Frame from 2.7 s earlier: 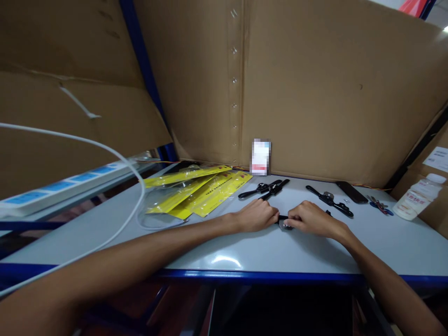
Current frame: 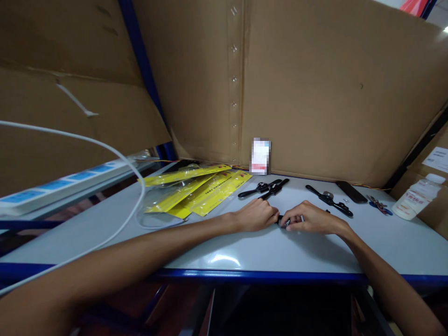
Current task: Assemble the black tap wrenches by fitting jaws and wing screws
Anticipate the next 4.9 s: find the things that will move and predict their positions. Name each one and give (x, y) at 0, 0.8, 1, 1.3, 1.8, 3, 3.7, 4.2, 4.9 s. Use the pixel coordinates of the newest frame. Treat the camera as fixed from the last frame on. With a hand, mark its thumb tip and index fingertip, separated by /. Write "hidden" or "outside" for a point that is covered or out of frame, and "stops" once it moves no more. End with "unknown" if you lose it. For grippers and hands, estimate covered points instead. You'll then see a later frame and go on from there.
right hand: (288, 229)/(281, 229) (285, 222)/(295, 227) (284, 225)/(293, 232) (285, 224)/(288, 223) (285, 227)/(286, 224) (284, 230)/(284, 227) (286, 231)/(285, 226) (285, 225)/(282, 225) (282, 220)/(293, 229)

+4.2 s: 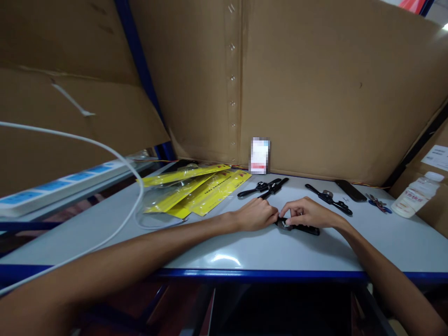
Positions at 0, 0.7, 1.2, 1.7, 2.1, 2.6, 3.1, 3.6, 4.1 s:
right hand: (285, 224)/(282, 224) (282, 220)/(293, 228) (288, 223)/(284, 228) (288, 225)/(284, 229) (288, 219)/(283, 229) (291, 225)/(283, 230) (292, 219)/(286, 226) stops

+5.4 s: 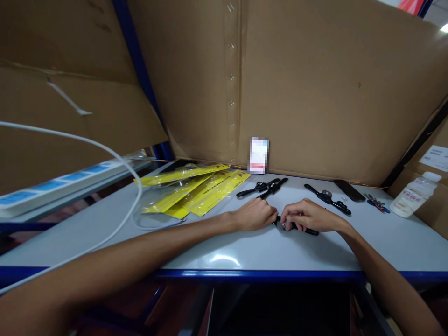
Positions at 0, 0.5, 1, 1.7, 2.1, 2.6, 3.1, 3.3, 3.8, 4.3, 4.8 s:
right hand: (288, 219)/(283, 228) (285, 225)/(281, 223) (285, 229)/(282, 232) (285, 226)/(281, 231) (287, 226)/(280, 227) (283, 229)/(281, 232) (283, 227)/(281, 229) (284, 229)/(282, 231) (282, 228)/(282, 232) (282, 227)/(280, 227) (287, 227)/(284, 229)

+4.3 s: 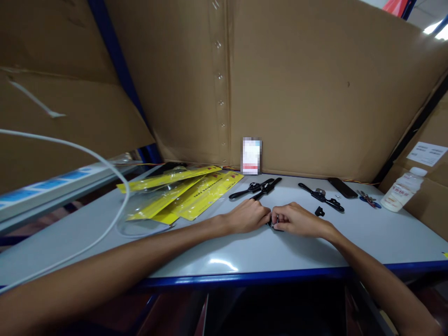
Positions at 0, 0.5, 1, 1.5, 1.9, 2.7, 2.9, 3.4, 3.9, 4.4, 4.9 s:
black jaw cap: (319, 212) (319, 212) (319, 212) (319, 212) (319, 211) (279, 225) (280, 224) (280, 226) stops
silver wing screw: hidden (275, 225) (288, 203) (291, 204) (291, 204) (291, 204) (291, 204) (291, 204) (285, 213) (278, 223) (277, 223)
right hand: (277, 227)/(274, 228) (282, 227)/(278, 229) (290, 207)/(286, 206) (323, 192)/(323, 193) (325, 214)/(316, 209) (282, 220)/(283, 222) (281, 210)/(283, 213) (293, 207)/(289, 209) (288, 214)/(284, 218) (278, 224)/(276, 227) (281, 222)/(278, 229)

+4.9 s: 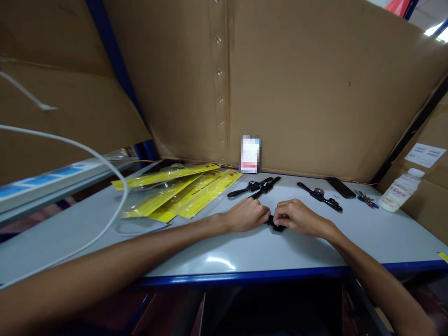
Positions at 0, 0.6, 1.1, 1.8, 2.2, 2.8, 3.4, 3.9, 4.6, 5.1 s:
right hand: (279, 221)/(277, 229) (276, 220)/(277, 230) (276, 219)/(270, 221) (272, 228)/(287, 233) (275, 224)/(285, 231) (276, 224)/(277, 221) (279, 226)/(275, 218) (286, 220)/(284, 227) (285, 220)/(281, 226) (286, 226)/(287, 222)

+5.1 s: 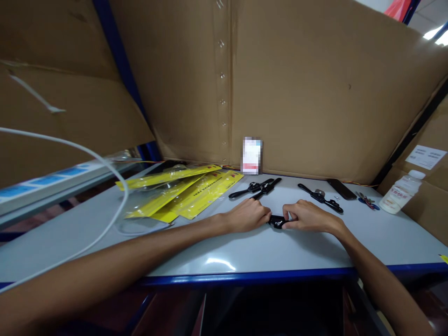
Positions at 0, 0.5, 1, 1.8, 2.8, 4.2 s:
black two-handled wrench body: (277, 221) (278, 220) (276, 222) (266, 197) stops
black two-handled wrench body: (318, 198) (318, 198) (318, 198) (318, 198) (318, 188) (277, 224)
black jaw cap: (278, 225) (279, 224) (276, 227) hidden hidden (263, 197)
silver wing screw: (279, 223) (279, 223) hidden hidden hidden (263, 195)
black jaw cap: (333, 203) (333, 203) (333, 203) (332, 202) (330, 213) (330, 213)
left hand: (268, 214)/(261, 221) (268, 214)/(261, 221) (267, 215)/(261, 222) (271, 210)/(275, 200) (270, 208)/(276, 200) (277, 225)/(273, 222)
right hand: (286, 227)/(287, 222) (289, 226)/(288, 224) (275, 226)/(284, 227) (329, 198)/(327, 197) (325, 194)/(325, 195) (320, 196)/(318, 193)

